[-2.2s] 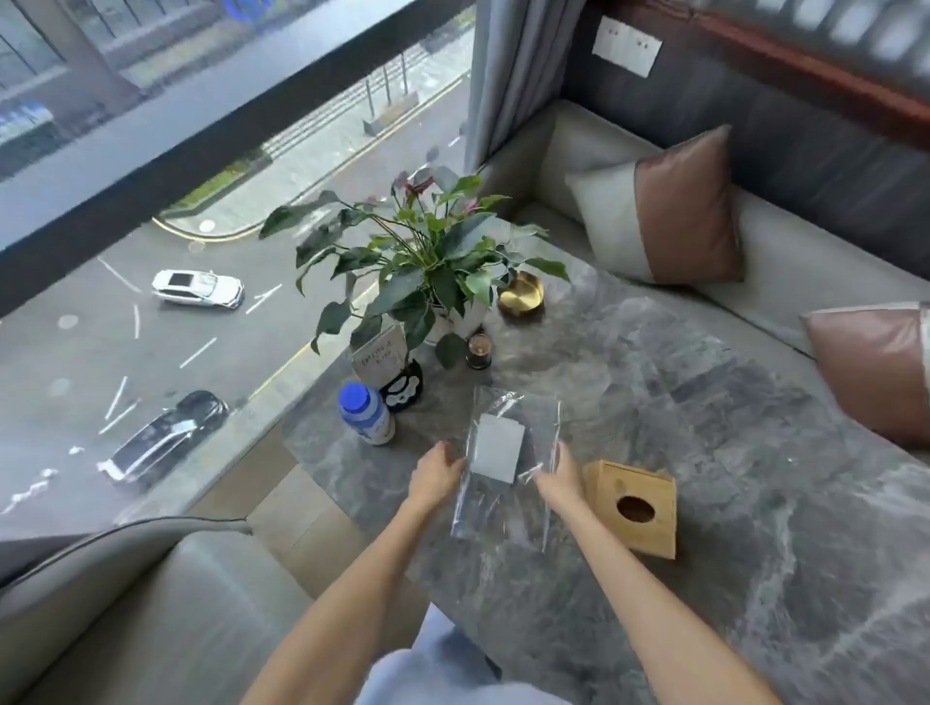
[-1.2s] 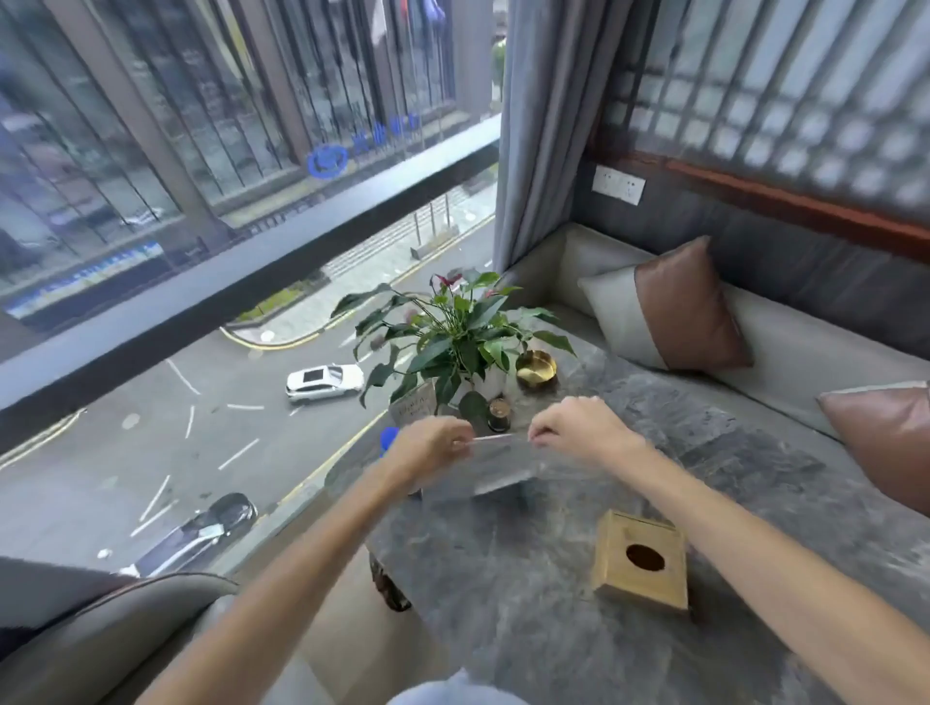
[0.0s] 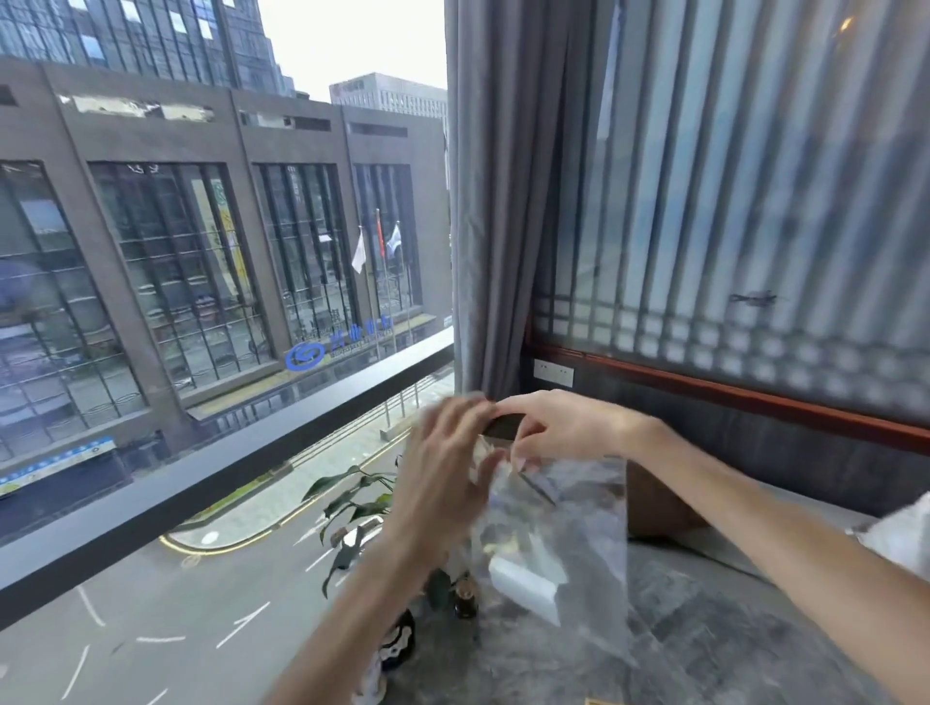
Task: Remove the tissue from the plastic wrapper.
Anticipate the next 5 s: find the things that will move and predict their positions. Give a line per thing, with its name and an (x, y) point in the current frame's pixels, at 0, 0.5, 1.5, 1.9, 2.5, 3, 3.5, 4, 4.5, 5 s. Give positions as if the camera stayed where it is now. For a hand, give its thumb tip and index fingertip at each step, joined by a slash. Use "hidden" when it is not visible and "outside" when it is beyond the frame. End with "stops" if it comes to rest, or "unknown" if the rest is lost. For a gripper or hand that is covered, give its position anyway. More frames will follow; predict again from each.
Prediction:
clear plastic wrapper: (552, 545) (590, 510) (571, 476) (537, 492) (561, 492) (544, 402) (581, 435) (632, 447) (656, 472) (635, 448)
white tissue stack: (526, 586) (565, 619) (550, 577) (495, 568) (509, 601) (524, 495) (608, 545) (650, 566) (662, 595) (652, 583)
left hand: (511, 451)/(503, 405) (480, 373)/(481, 372) (524, 349)/(538, 347) (512, 372)/(530, 379) (515, 373)/(531, 365) (434, 297)/(416, 254) (492, 342)/(490, 312) (593, 269)/(568, 227) (644, 314)/(640, 289) (608, 242)/(601, 212)
right hand: (514, 453)/(483, 416) (608, 364)/(586, 358) (516, 334)/(522, 328) (517, 344)/(525, 349) (656, 208)/(647, 215) (613, 352)/(633, 304) (616, 358)/(650, 271) (656, 381)/(694, 286) (658, 395)/(699, 292) (667, 409)/(704, 305)

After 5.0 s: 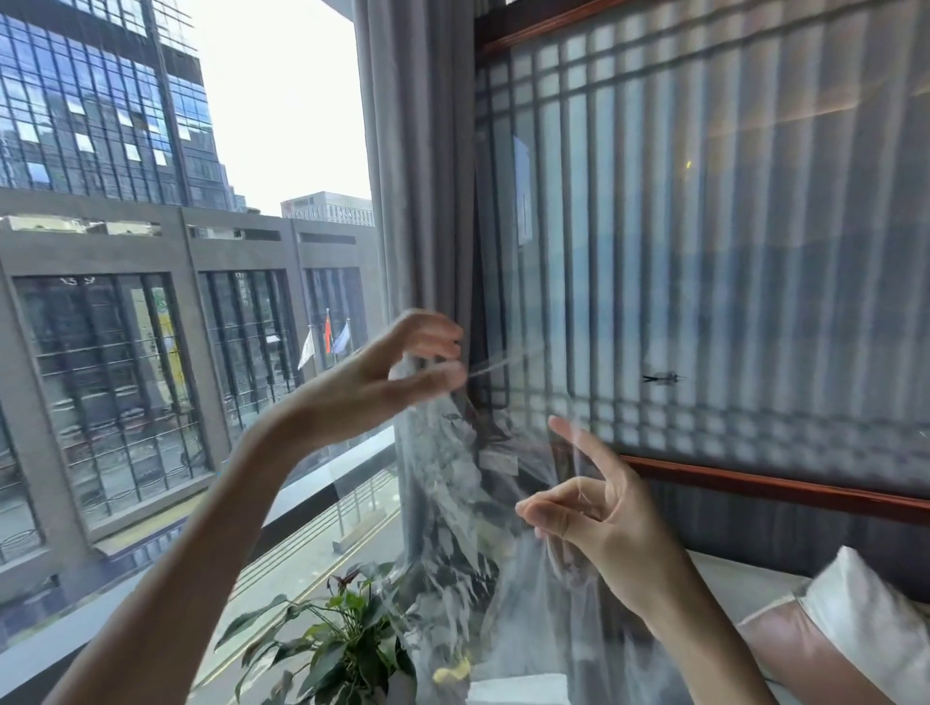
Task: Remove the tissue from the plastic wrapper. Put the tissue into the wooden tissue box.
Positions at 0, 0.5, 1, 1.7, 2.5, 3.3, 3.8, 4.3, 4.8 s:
clear plastic wrapper: (501, 552) (485, 568) (460, 559) outside outside outside outside outside outside
white tissue stack: (519, 690) (448, 688) (424, 673) outside outside outside outside outside outside
left hand: (459, 373)/(461, 345) (471, 408)/(461, 423) (425, 419)/(415, 435) outside outside outside outside outside outside
right hand: (520, 513)/(552, 414) (502, 460)/(484, 434) (437, 486)/(437, 486) outside outside outside outside outside outside

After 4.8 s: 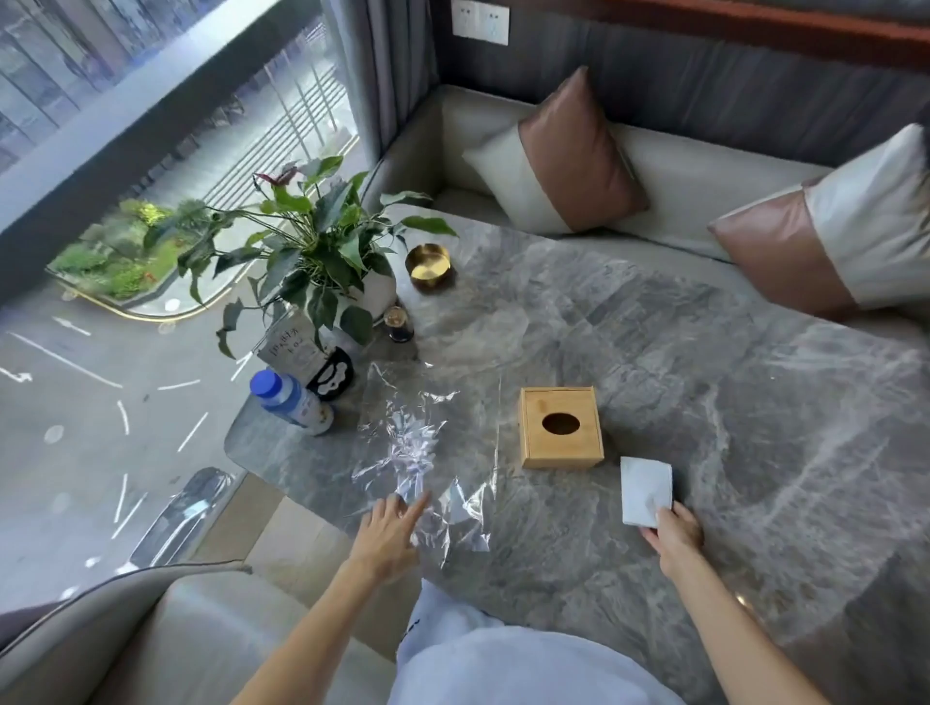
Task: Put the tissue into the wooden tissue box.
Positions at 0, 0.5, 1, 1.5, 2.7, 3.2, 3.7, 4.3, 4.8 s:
white tissue stack: (645, 491) (651, 484) (667, 479) (667, 479) (667, 479) (667, 485) (672, 478) (685, 493) (682, 490)
left hand: (407, 546)/(425, 489) (453, 472)/(451, 453) (527, 432)/(536, 400) (529, 431)/(530, 410) (530, 429)/(521, 404) (649, 518)/(651, 514) (656, 513)/(644, 490) (652, 498)/(659, 471) (649, 505)/(656, 470)
right hand: (657, 514)/(656, 502) (660, 468)/(663, 453) (582, 445)/(598, 430) (585, 463)/(597, 404) (602, 384)/(606, 386) (671, 511)/(676, 500) (680, 509)/(673, 476) (681, 525)/(709, 474) (676, 515)/(707, 463)

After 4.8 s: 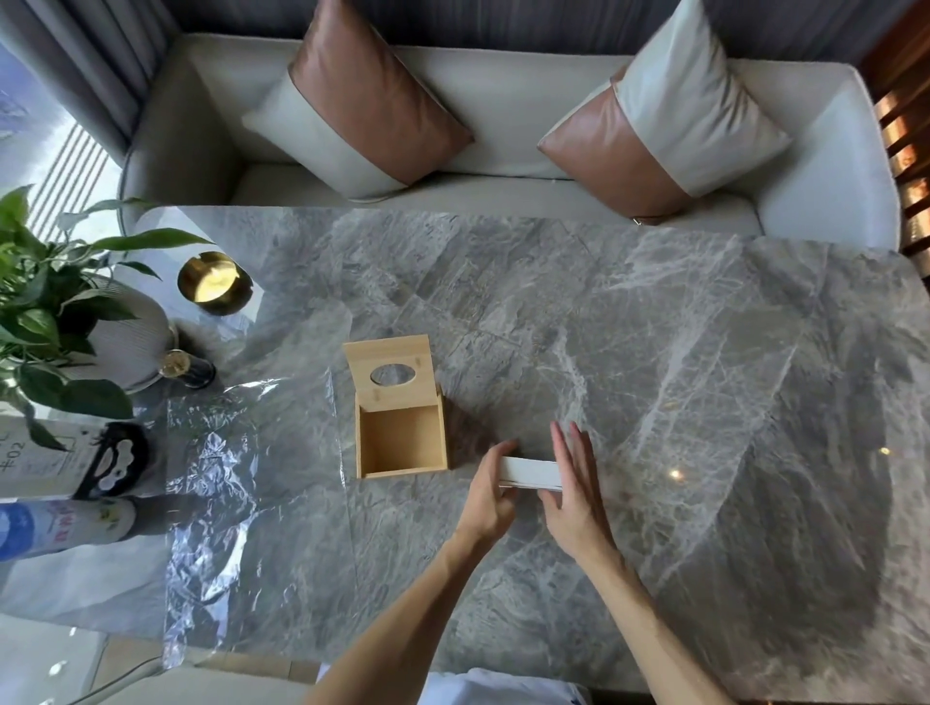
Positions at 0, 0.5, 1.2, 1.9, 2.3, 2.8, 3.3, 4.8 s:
white tissue stack: (530, 474) (527, 449) (373, 423) (393, 451) (392, 450) (379, 450) (379, 443) hidden
left hand: (511, 492)/(513, 448) (420, 470)/(436, 434) (362, 468)/(363, 421) (354, 485)/(361, 423) (351, 486)/(357, 412) (347, 488)/(362, 421) (350, 488)/(364, 425) (365, 447)/(361, 416)
right hand: (543, 490)/(557, 427) (527, 451)/(524, 440) (393, 429)/(386, 405) (399, 448)/(404, 440) (387, 448)/(389, 427) (382, 459)/(393, 436) (378, 457)/(390, 437) (431, 441)/(453, 399)

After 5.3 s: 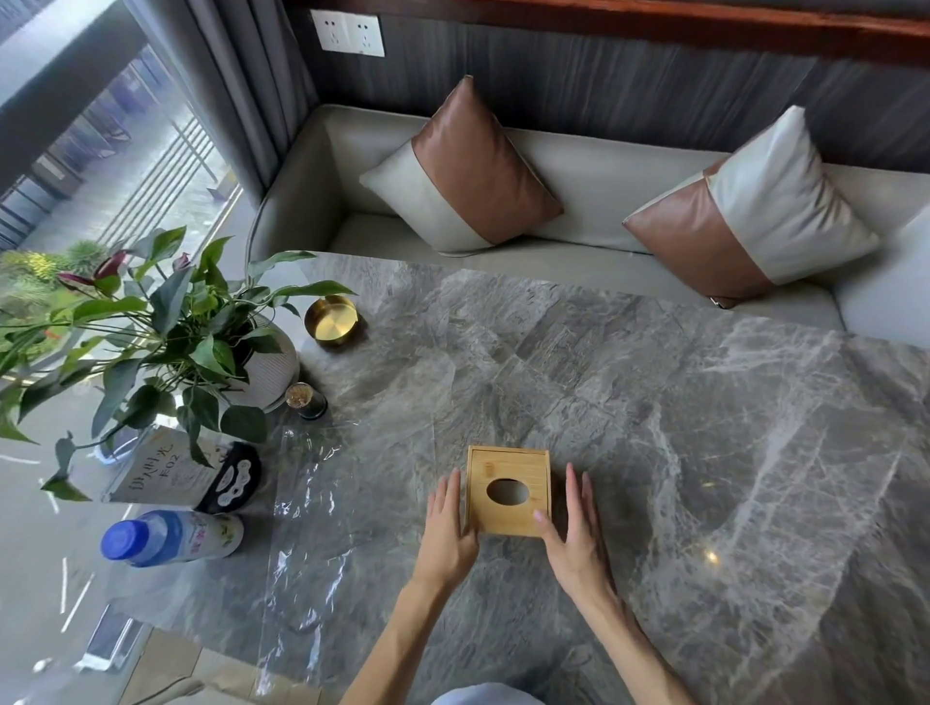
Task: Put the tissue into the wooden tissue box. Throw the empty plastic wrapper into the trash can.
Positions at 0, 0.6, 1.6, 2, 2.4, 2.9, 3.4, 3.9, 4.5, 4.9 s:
clear plastic wrapper: (346, 560) (346, 560) (360, 525) (364, 488) (354, 546) hidden hidden hidden hidden hidden
wooden tissue box: (509, 491) (507, 419) (507, 405) (507, 405) (507, 405) hidden hidden hidden hidden hidden
left hand: (471, 521)/(456, 470) (493, 477)/(487, 419) (271, 536)/(259, 534) (280, 562)/(273, 564) (200, 649)/(169, 594) unknown
right hand: (538, 513)/(572, 468) (508, 473)/(531, 421) (410, 526)/(418, 515) (440, 484)/(441, 471) (448, 463)/(421, 434) unknown

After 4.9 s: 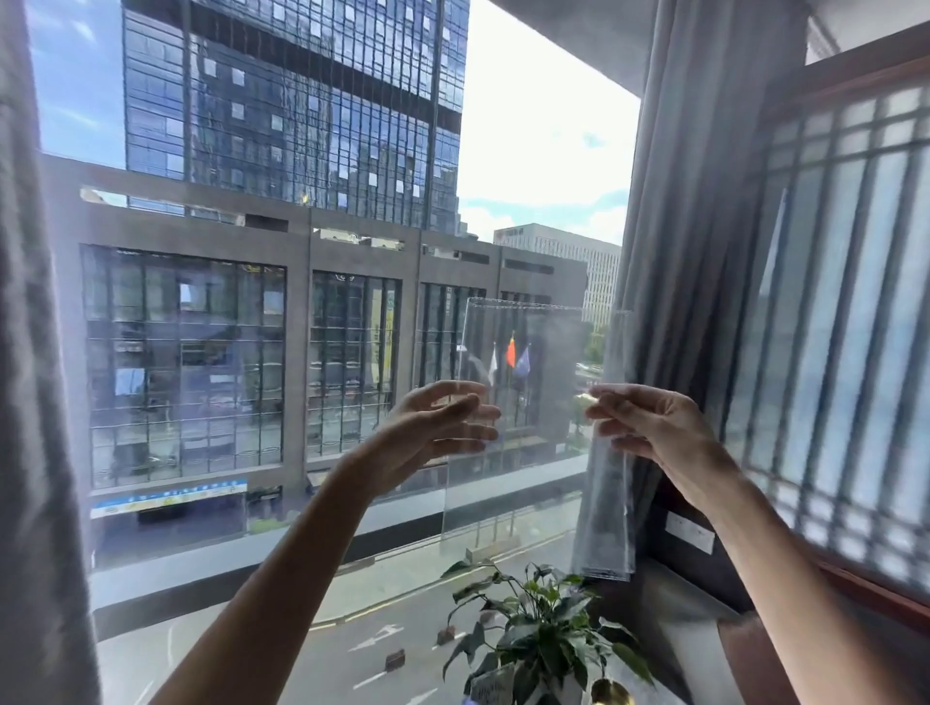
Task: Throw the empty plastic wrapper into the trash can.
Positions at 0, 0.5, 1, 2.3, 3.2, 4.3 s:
clear plastic wrapper: (541, 429) (520, 444) (533, 469) (502, 447) (493, 477) (376, 683)
left hand: (474, 410)/(487, 396) (445, 424)/(453, 405) (435, 432)/(451, 404) (471, 472)/(468, 447) (451, 471)/(466, 457) (321, 664)/(338, 631)
right hand: (606, 406)/(590, 397) (600, 441)/(582, 401) (617, 429)/(594, 389) (561, 359)/(577, 310) (522, 486)/(509, 469) (401, 682)/(403, 628)

